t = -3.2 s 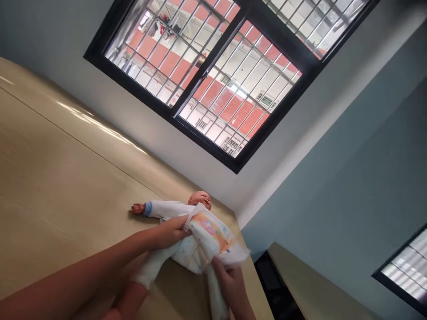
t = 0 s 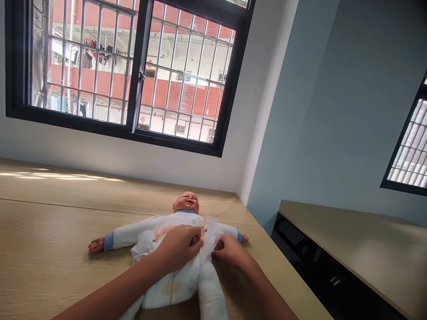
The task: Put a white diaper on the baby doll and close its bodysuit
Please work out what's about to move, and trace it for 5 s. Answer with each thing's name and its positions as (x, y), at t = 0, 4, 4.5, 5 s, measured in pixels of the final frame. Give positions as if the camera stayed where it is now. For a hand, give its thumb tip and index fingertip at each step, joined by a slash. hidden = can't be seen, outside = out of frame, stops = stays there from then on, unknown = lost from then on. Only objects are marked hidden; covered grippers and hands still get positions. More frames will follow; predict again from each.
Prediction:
left hand: (200, 240)/(193, 246) (206, 246)/(211, 238) (206, 248)/(211, 236) (199, 237)/(207, 227)
right hand: (214, 256)/(221, 255) (212, 240)/(216, 242) (204, 238)/(209, 240) unknown

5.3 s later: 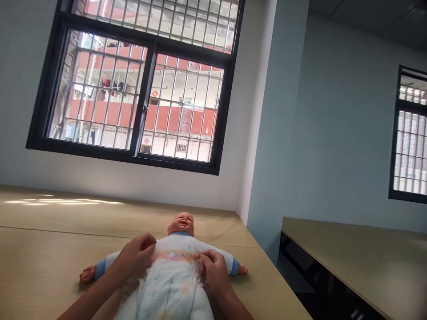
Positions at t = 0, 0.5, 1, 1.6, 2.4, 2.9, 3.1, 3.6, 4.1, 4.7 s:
white printed diaper: (169, 284) (172, 286) (173, 286) (172, 287) (160, 281) (170, 286) (168, 288) (167, 295) (172, 289) (173, 290)
left hand: (155, 244)/(156, 247) (134, 256)/(132, 265) (137, 261)/(139, 261) (136, 263)/(144, 253) (139, 255)/(146, 249) (129, 261)/(133, 259) (129, 275)/(136, 273) (127, 282)/(132, 278) (118, 288)/(119, 287) (127, 290)/(128, 278)
right hand: (200, 255)/(200, 259) (196, 257)/(198, 272) (195, 259)/(198, 273) (195, 259)/(198, 274) (147, 270)/(152, 267) (160, 255)/(161, 265) (159, 259)/(160, 266) (134, 287)/(132, 285) (162, 270)/(152, 273) (155, 274)/(152, 273)

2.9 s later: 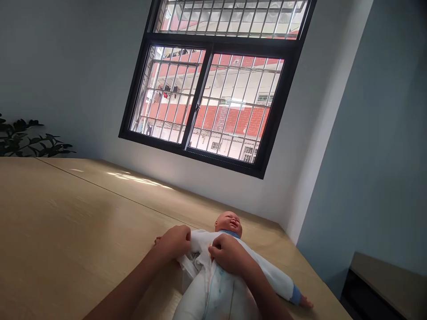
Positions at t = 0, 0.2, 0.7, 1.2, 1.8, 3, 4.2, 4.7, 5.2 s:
white printed diaper: (223, 286) (222, 288) (222, 296) (227, 291) (226, 292) (235, 286) (237, 290) stops
left hand: (185, 245)/(188, 244) (187, 258)/(191, 259) (185, 265)/(187, 262) (178, 267)/(179, 267) (186, 273)/(186, 261) (194, 275)/(201, 274) (201, 274)/(207, 271) (198, 256)/(204, 255) unknown
right hand: (214, 251)/(216, 262) (214, 254)/(215, 263) (197, 275)/(193, 272) (217, 267)/(208, 266) (208, 267)/(204, 264) (219, 249)/(220, 251) (218, 250)/(218, 253) (217, 252)/(217, 255) (217, 248)/(215, 253)

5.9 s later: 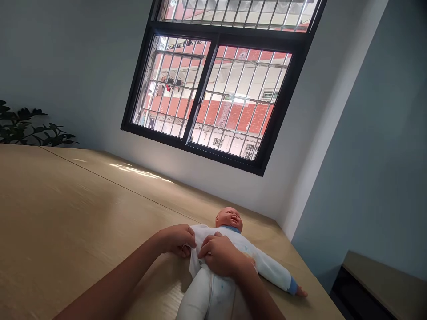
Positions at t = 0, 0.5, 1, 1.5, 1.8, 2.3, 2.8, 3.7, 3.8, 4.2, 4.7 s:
right hand: (208, 256)/(196, 261) (215, 252)/(201, 259) (219, 250)/(219, 242) (215, 246)/(215, 247) (219, 247)/(214, 241) (221, 247)/(213, 244) (219, 245)/(215, 243) (257, 260)/(253, 266) (255, 265)/(251, 273) (254, 265)/(251, 272) (257, 264)/(255, 273)

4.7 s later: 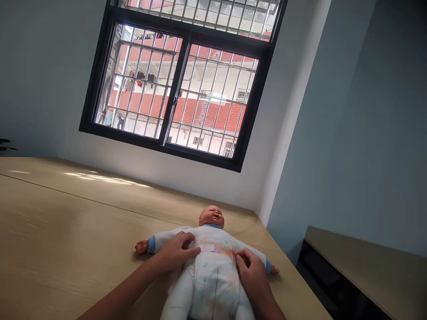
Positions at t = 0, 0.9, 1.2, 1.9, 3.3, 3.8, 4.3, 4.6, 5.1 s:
left hand: (199, 249)/(195, 247) (231, 289)/(238, 270) (238, 291)/(245, 275) (244, 299)/(240, 289) (207, 237)/(204, 245) (207, 245)/(195, 245) (202, 242)/(194, 239) (188, 272)/(199, 253) (188, 281)/(185, 266)
right hand: (237, 254)/(235, 262) (235, 254)/(239, 263) (237, 253)/(243, 261) (244, 256)/(246, 260) (241, 253)/(244, 259) (230, 254)/(237, 275) (233, 255)/(238, 264) (237, 286)/(232, 268) (236, 273)/(225, 273)

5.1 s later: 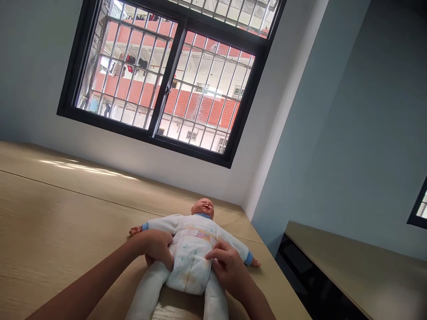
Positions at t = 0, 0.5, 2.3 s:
left hand: (169, 269)/(167, 256) (171, 261)/(176, 240) (183, 234)/(180, 231)
right hand: (216, 262)/(206, 261) (221, 260)/(222, 261) (218, 245)/(222, 247)

